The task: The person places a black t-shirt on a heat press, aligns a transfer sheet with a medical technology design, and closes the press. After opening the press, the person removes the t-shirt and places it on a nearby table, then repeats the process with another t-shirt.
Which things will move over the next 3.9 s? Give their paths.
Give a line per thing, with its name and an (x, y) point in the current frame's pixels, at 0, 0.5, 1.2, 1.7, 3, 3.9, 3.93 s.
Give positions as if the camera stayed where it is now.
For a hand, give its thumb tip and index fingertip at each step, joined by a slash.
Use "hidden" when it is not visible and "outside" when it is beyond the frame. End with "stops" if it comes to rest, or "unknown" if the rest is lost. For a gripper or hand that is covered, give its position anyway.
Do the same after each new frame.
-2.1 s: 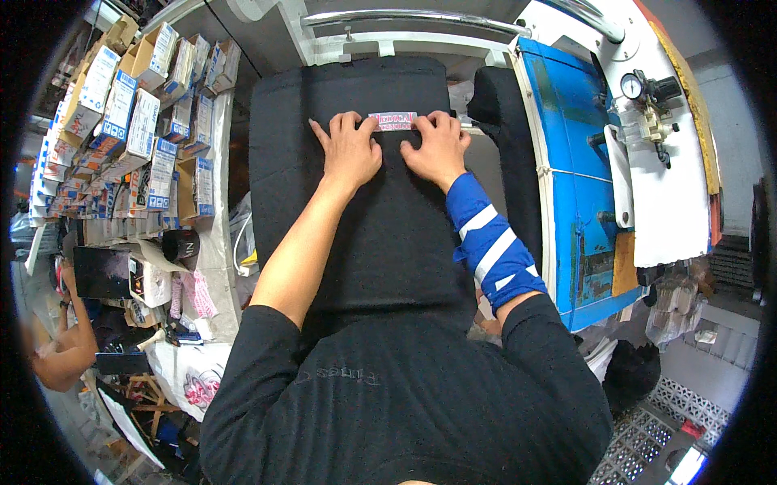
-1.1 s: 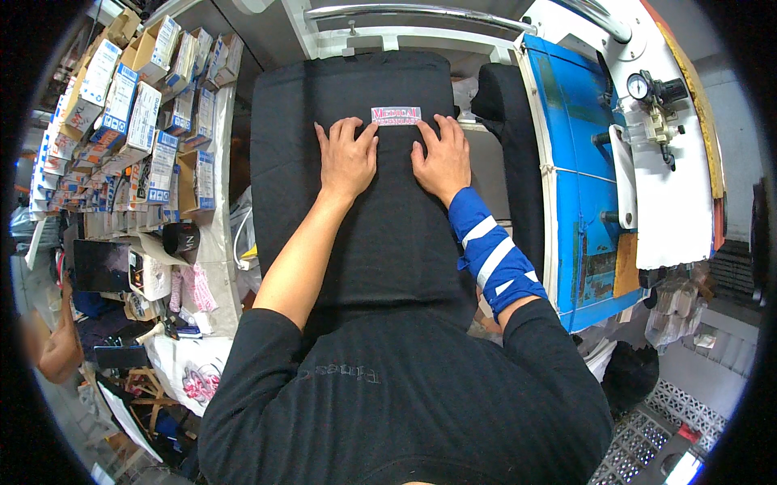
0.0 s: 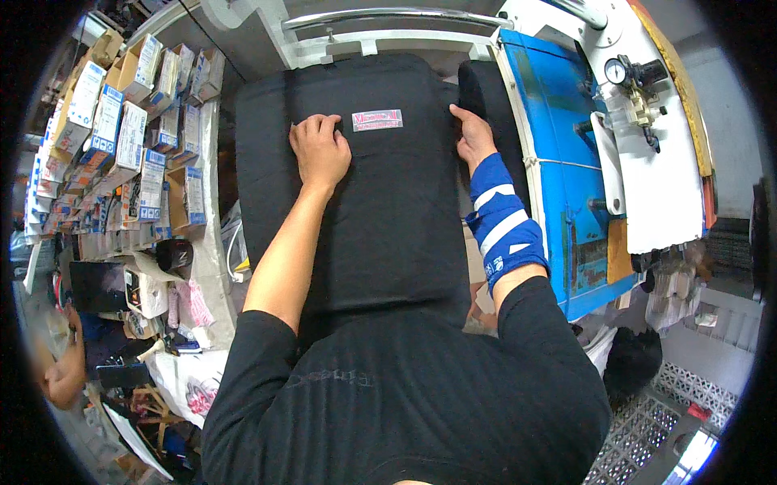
left hand: (336, 133)/(338, 119) (337, 131)/(338, 117) (348, 141)/(357, 128) (346, 141)/(356, 128) (254, 230)/(259, 225) (353, 143)/(349, 127) (355, 139)/(349, 123)
right hand: (450, 105)/(447, 105) (429, 122)/(441, 110) (396, 148)/(404, 122) (396, 148)/(403, 122) (597, 237)/(599, 235) (624, 239)/(638, 242) (624, 239)/(638, 242)

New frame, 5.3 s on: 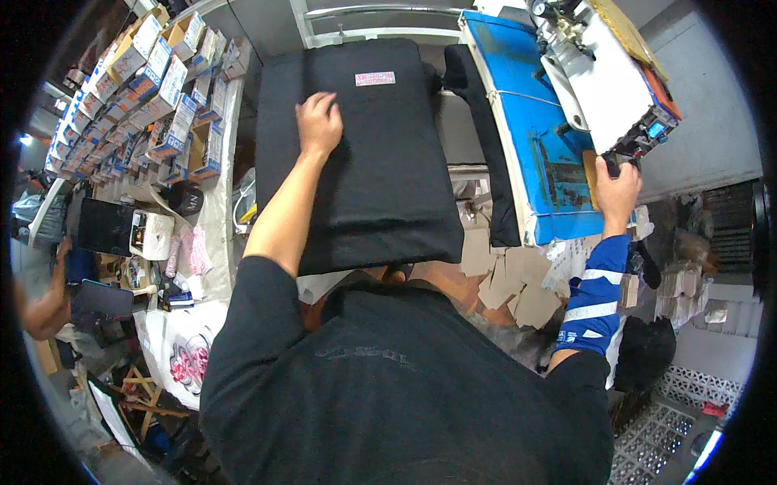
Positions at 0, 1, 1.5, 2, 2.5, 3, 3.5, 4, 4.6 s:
blue and white heat press head: (562, 116) (389, 130) (352, 130) stops
black t-shirt with medical technology print: (490, 143) (490, 143) (524, 138) (568, 201) (497, 313) (501, 296) (505, 245) (508, 252) (511, 256)
left hand: (335, 106)/(333, 95) (278, 279)/(278, 280) (398, 311)/(394, 310) (572, 145)/(571, 143) (528, 367)/(535, 340) (488, 354)/(485, 347) (559, 237)/(553, 222) stops
right hand: (600, 159)/(614, 165) (358, 165)/(409, 92) (507, 212)/(509, 213) (681, 342)/(676, 327) (558, 398)/(548, 395) (608, 309)/(604, 301) (570, 232)/(573, 217) (570, 235)/(570, 221) (571, 236)/(569, 223)

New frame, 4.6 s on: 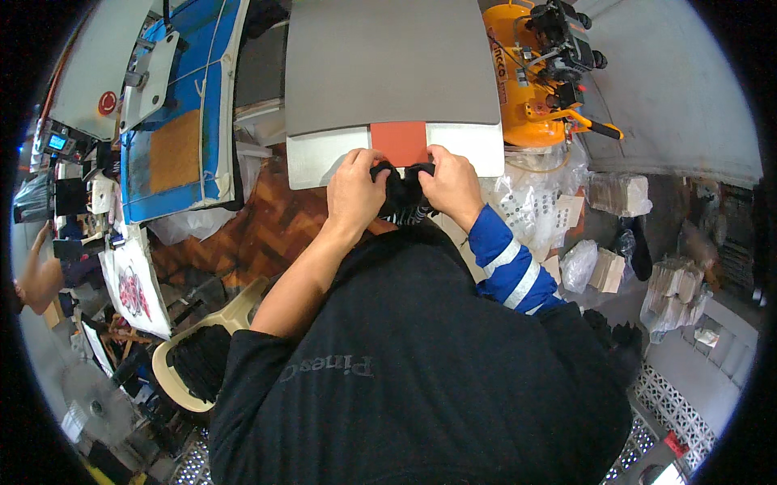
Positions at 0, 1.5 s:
black t-shirt with medical technology print: (403, 194) outside
left hand: (385, 172)/(380, 155) (142, 11)/(141, 6)
right hand: (423, 172)/(428, 152) outside

